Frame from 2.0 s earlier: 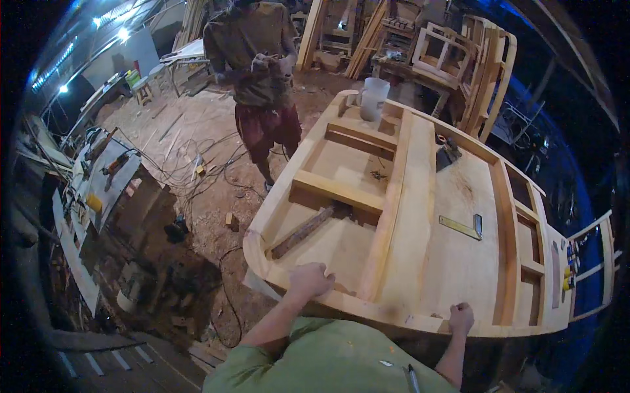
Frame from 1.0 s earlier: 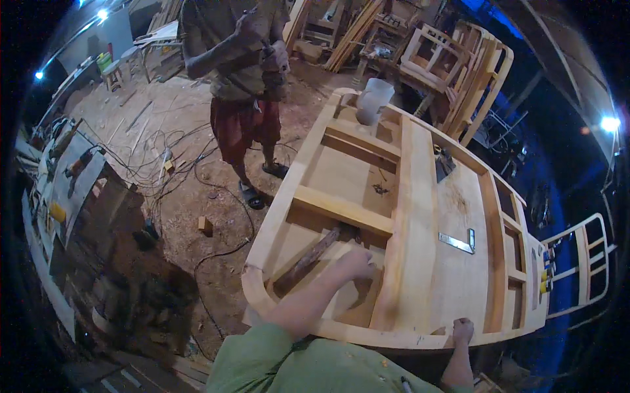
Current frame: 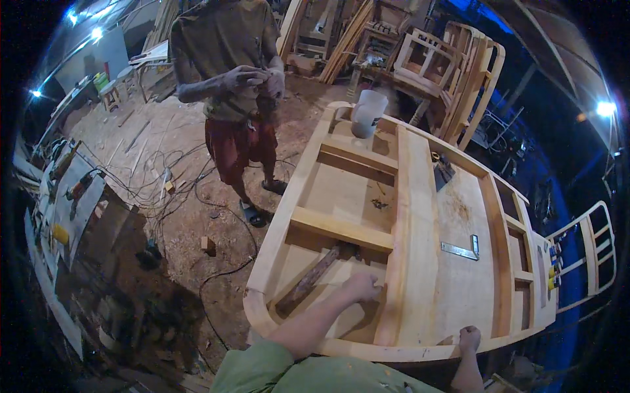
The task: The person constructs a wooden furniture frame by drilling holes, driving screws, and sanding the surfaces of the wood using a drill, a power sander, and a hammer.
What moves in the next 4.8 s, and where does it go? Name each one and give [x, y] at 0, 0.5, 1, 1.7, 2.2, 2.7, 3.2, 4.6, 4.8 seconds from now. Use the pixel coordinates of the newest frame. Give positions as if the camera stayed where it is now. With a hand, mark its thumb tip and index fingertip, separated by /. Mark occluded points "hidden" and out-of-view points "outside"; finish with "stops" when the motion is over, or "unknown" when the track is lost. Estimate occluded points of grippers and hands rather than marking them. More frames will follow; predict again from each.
orange corded electric drill: [272, 86] [272, 86] [272, 86] [272, 86] [272, 86] [272, 86] [272, 86] [284, 196] [244, 231]
left hand: [380, 289]/[370, 287] [381, 291]/[369, 289] [374, 294]/[367, 292] [369, 297]/[363, 291] [374, 298]/[367, 291] [373, 298]/[367, 295] [372, 297]/[367, 294] [308, 190]/[302, 184] [191, 247]/[192, 230]
right hand: [464, 331]/[465, 331] [463, 331]/[464, 332] [461, 333]/[462, 333] [461, 330]/[462, 331] [462, 331]/[463, 331] [461, 330]/[463, 330] [462, 329]/[463, 329] [469, 317]/[468, 323] [471, 316]/[470, 320]

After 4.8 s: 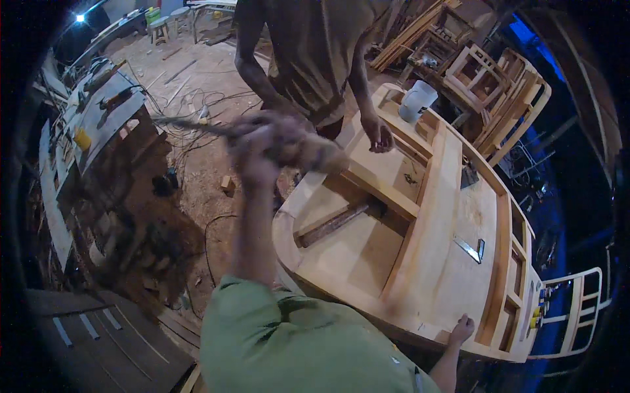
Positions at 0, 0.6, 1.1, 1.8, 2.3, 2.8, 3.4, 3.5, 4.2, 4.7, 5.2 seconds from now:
orange corded electric drill: [300, 149] [201, 308] [204, 313] [233, 297] [250, 289] [253, 287] [249, 320] [246, 308] [298, 305] [288, 264] [281, 252]
left hand: [260, 138]/[265, 124] [177, 336]/[148, 300] [158, 304]/[171, 288] [188, 250]/[208, 265] [202, 248]/[208, 255] [201, 239]/[207, 248] [119, 293]/[132, 292] [125, 282]/[139, 282] [145, 299]/[178, 295] [177, 271]/[220, 241] [182, 222]/[221, 235]
right hand: [462, 313]/[459, 316] [287, 286]/[263, 263] [291, 294]/[273, 283] [303, 282]/[294, 265] [305, 280]/[296, 265] [306, 279]/[296, 264] [332, 286]/[315, 273] [326, 280]/[309, 267] [360, 275]/[357, 263] [358, 254]/[356, 244] [343, 258]/[342, 248]

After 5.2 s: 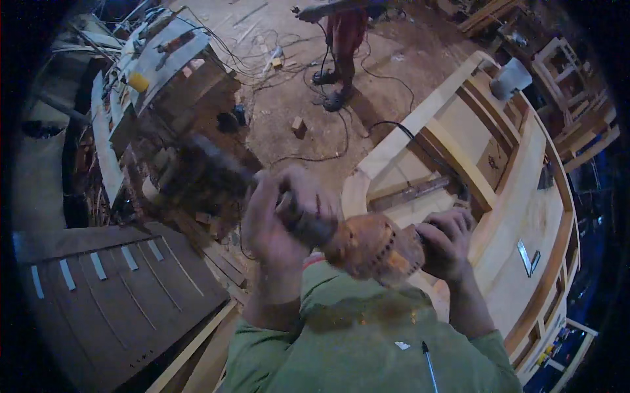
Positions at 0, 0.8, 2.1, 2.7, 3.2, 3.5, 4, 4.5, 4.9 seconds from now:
orange corded electric drill: [372, 248] [374, 239] [366, 237] [365, 227] [356, 219] [357, 216] [357, 214] [355, 205] [355, 198]
left hand: [244, 176]/[293, 198] [274, 151]/[304, 168] [269, 148]/[270, 170] [282, 169]/[297, 166] [366, 245]/[361, 234] [366, 242]/[355, 229] [362, 242]/[349, 205] [362, 231]/[349, 192] [358, 222]/[353, 195]
right hand: [417, 240]/[420, 229] [403, 241]/[402, 220] [413, 247]/[395, 216] [409, 241]/[397, 220] [404, 242]/[400, 210] [408, 240]/[395, 209] [403, 236]/[391, 207] [407, 226]/[390, 200] [400, 229]/[389, 202]

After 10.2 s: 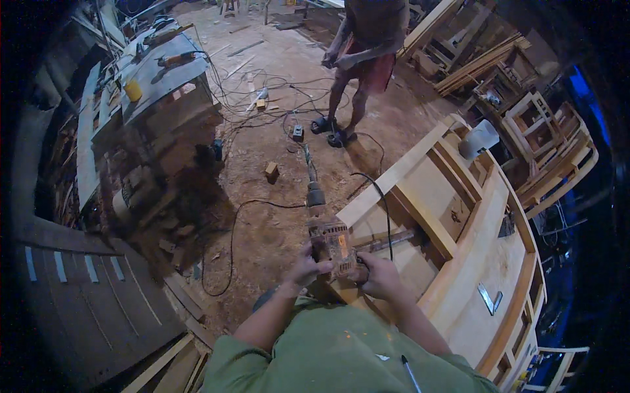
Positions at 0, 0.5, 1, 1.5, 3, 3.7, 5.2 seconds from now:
orange corded electric drill: [333, 247] [333, 245] [332, 244] [330, 242] [229, 181] [215, 158] [222, 160]
left hand: [331, 265]/[330, 238] [332, 265]/[329, 235] [329, 265]/[328, 236] [329, 264]/[326, 235] [219, 166]/[233, 171] [206, 158]/[227, 149] [215, 153]/[231, 151]
right hand: [354, 279]/[357, 256] [354, 279]/[358, 257] [356, 280]/[358, 256] [360, 275]/[359, 251] [256, 202]/[256, 189] [265, 187]/[258, 161] [257, 194]/[260, 178]

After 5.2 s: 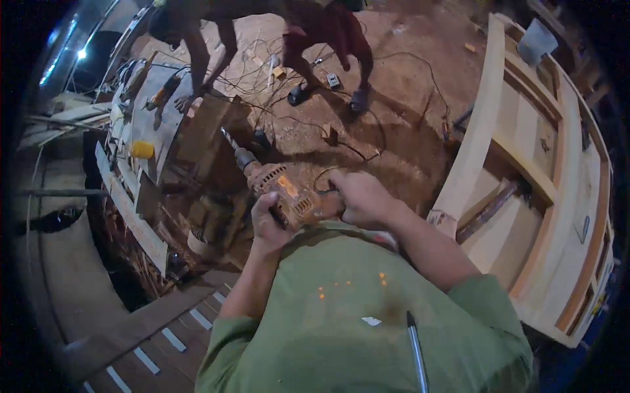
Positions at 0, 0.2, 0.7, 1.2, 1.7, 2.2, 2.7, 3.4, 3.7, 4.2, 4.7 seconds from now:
orange corded electric drill: [285, 192] [283, 192] [286, 201] [284, 198] [283, 199] [285, 197] [284, 194] [338, 116] [334, 108] [338, 108] [348, 144]
left hand: [273, 194]/[290, 175] [262, 188]/[282, 177] [270, 189]/[290, 185] [265, 191]/[285, 182] [262, 191]/[285, 182] [268, 189]/[287, 181] [264, 187]/[284, 175] [253, 221]/[258, 221] [257, 243]/[261, 245] [257, 236]/[261, 241] [263, 230]/[262, 234]
right hand: [344, 207]/[339, 187] [339, 213]/[335, 190] [341, 222]/[335, 207] [340, 216]/[331, 198] [340, 212]/[330, 197] [340, 212]/[333, 201] [341, 209]/[331, 194] [355, 176]/[352, 178] [363, 168]/[353, 163] [359, 171]/[354, 168] [357, 163]/[361, 169]

